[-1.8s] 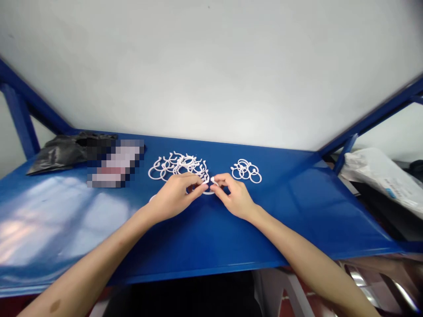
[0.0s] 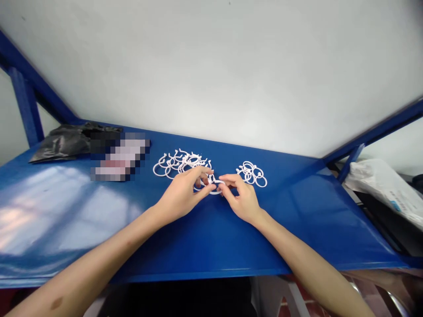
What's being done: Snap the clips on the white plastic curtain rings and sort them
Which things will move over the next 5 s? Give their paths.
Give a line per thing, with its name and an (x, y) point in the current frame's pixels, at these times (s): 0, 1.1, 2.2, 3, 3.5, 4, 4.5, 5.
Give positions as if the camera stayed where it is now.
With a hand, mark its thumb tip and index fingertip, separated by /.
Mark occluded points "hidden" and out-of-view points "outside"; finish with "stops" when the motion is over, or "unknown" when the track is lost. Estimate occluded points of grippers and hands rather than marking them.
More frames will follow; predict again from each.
white plastic curtain ring: (215, 188) (226, 181) hidden hidden hidden hidden hidden hidden
white plastic curtain ring: hidden hidden (217, 186) (213, 187) (215, 184) (248, 169) hidden hidden
left hand: (212, 183)/(213, 178) (211, 188)/(213, 180) (212, 182)/(217, 177) (211, 182)/(213, 189) (209, 182)/(210, 182) (206, 185)/(206, 188) (209, 188)/(213, 185) (213, 194)/(212, 185)
right hand: (221, 185)/(218, 179) (229, 176)/(223, 173) (218, 189)/(214, 177) (220, 188)/(215, 185) (222, 184)/(215, 180) (244, 166)/(242, 154) (215, 190)/(216, 191) (220, 183)/(217, 182)

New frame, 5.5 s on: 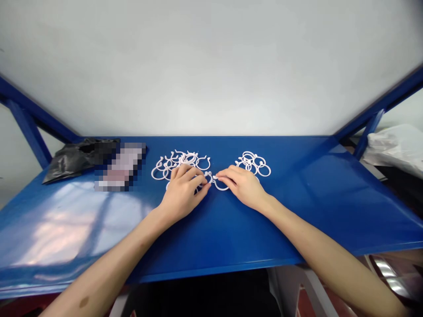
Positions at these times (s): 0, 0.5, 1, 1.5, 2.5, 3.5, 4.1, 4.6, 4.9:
white plastic curtain ring: (221, 183) (214, 183) (210, 189) (247, 163) hidden hidden hidden hidden hidden
white plastic curtain ring: hidden hidden (204, 180) (204, 182) (210, 183) (244, 165) hidden hidden hidden
white plastic curtain ring: hidden hidden hidden hidden hidden (188, 194) (203, 190) (209, 189) (224, 169)
left hand: (208, 183)/(206, 186) (209, 181)/(210, 182) (207, 184)/(211, 191) (208, 188)/(206, 183) (206, 177)/(205, 181) (188, 177)/(195, 172) (200, 181)/(202, 180) (206, 184)/(211, 186) (191, 168)/(196, 166)
right hand: (220, 178)/(216, 177) (217, 181)/(216, 182) (217, 190)/(212, 195) (243, 157)/(241, 158) (217, 184)/(212, 176) (240, 160)/(238, 158) (208, 192)/(206, 184) (215, 194)/(207, 192) (230, 168)/(226, 162)

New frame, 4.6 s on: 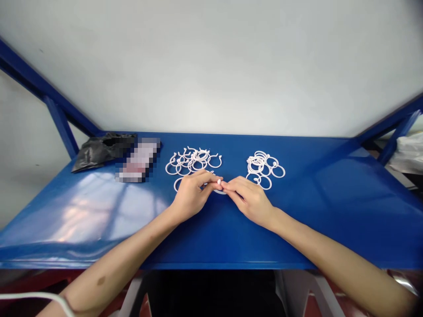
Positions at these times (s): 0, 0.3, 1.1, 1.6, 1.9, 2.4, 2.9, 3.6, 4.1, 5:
white plastic curtain ring: (221, 187) (237, 168) (245, 160) stops
white plastic curtain ring: hidden (206, 177) (223, 179) (222, 180) (221, 183) (224, 179) (257, 163) hidden hidden hidden
white plastic curtain ring: (180, 185) (180, 185) (180, 185) (180, 185) (180, 185) (187, 187) (192, 190) (221, 188) (232, 180) hidden
white plastic curtain ring: (215, 161) (215, 161) (215, 161) (215, 161) (215, 161) (215, 161) (215, 161) (215, 161) (215, 161) (225, 172)
left hand: (217, 181)/(222, 184) (203, 166)/(209, 163) (228, 188)/(222, 190) (216, 173)/(217, 171) (217, 177)/(222, 180) (211, 178)/(214, 178) (192, 181)/(190, 185) (216, 183)/(222, 188) (222, 181)/(223, 176) (226, 184)/(227, 180)
right hand: (227, 192)/(219, 190) (243, 167)/(238, 161) (224, 184)/(226, 179) (228, 182)/(224, 176) (227, 185)/(221, 183) (231, 179)/(224, 175) (251, 160)/(249, 156) (226, 186)/(222, 187) (233, 174)/(228, 172) (232, 176)/(231, 177)

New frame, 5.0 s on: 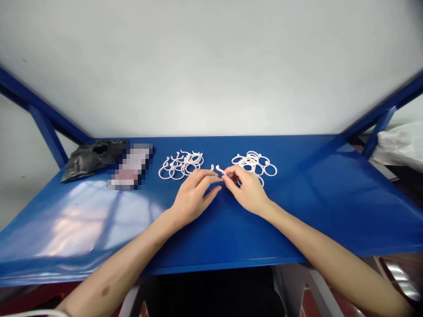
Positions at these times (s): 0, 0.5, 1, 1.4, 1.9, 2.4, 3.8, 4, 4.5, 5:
white plastic curtain ring: (217, 173) (221, 176) (216, 184) (210, 190) (269, 165) hidden hidden hidden hidden hidden
white plastic curtain ring: hidden hidden hidden hidden hidden (210, 163) (220, 178) (219, 181) stops
left hand: (218, 185)/(219, 181) (212, 179)/(215, 171) (210, 183)/(217, 182) (205, 189)/(211, 189) (193, 160)/(195, 160) (212, 171)/(215, 171) (216, 175)/(220, 176) (215, 177)/(221, 180) (216, 178)/(221, 183) (217, 179)/(218, 181)
right hand: (224, 176)/(223, 178) (225, 181)/(219, 172) (222, 189)/(214, 187) (217, 193)/(205, 193) (269, 166)/(266, 162) (239, 173)/(239, 159) (225, 175)/(222, 175) (223, 180)/(218, 182) (226, 178)/(217, 175) (225, 177)/(218, 178)

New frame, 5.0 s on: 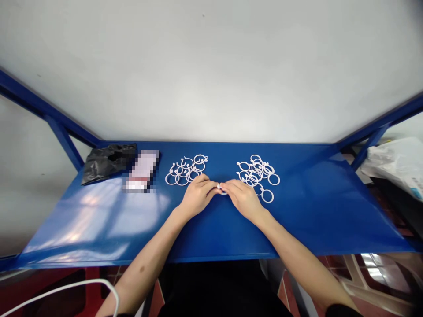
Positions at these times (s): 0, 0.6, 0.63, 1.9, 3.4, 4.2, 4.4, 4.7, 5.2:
white plastic curtain ring: (221, 189) (273, 181) (273, 181) hidden hidden hidden hidden hidden hidden
white plastic curtain ring: hidden hidden hidden hidden (217, 184) (215, 188) (216, 189) (216, 190) (256, 170)
left hand: (218, 187)/(219, 188) (205, 162)/(204, 166) (205, 162)/(204, 165) (214, 182)/(216, 179) (214, 181)/(214, 177) (213, 182)/(215, 183) (214, 184)/(216, 186) (215, 185)/(218, 184) (204, 178)/(204, 170)
right hand: (225, 187)/(219, 187) (271, 179)/(269, 178) (272, 178)/(270, 177) (242, 180)/(235, 173) (225, 186)/(220, 178) (222, 192)/(214, 187) (223, 194)/(214, 188) (223, 194)/(214, 188) (252, 167)/(250, 166)

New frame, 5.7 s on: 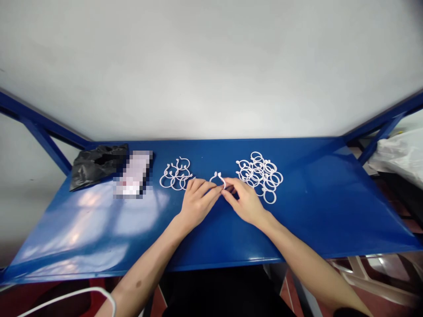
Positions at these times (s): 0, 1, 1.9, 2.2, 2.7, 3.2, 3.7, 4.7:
white plastic curtain ring: (217, 182) (218, 191) (258, 171) (270, 176) hidden hidden hidden hidden
white plastic curtain ring: hidden (187, 182) (188, 184) (188, 184) (201, 185) (219, 195) (221, 193) (260, 167)
left hand: (218, 190)/(221, 188) (215, 189)/(220, 191) (193, 180)/(200, 174) (190, 180)/(191, 180) (199, 179)/(197, 179) (218, 189)/(218, 189) (216, 190)/(219, 188) (190, 174)/(190, 173)
right hand: (226, 188)/(222, 181) (225, 194)/(219, 193) (252, 171)/(249, 168) (267, 177)/(267, 177) (242, 180)/(241, 179) (225, 195)/(221, 193) (227, 191)/(219, 190) (256, 162)/(256, 160)

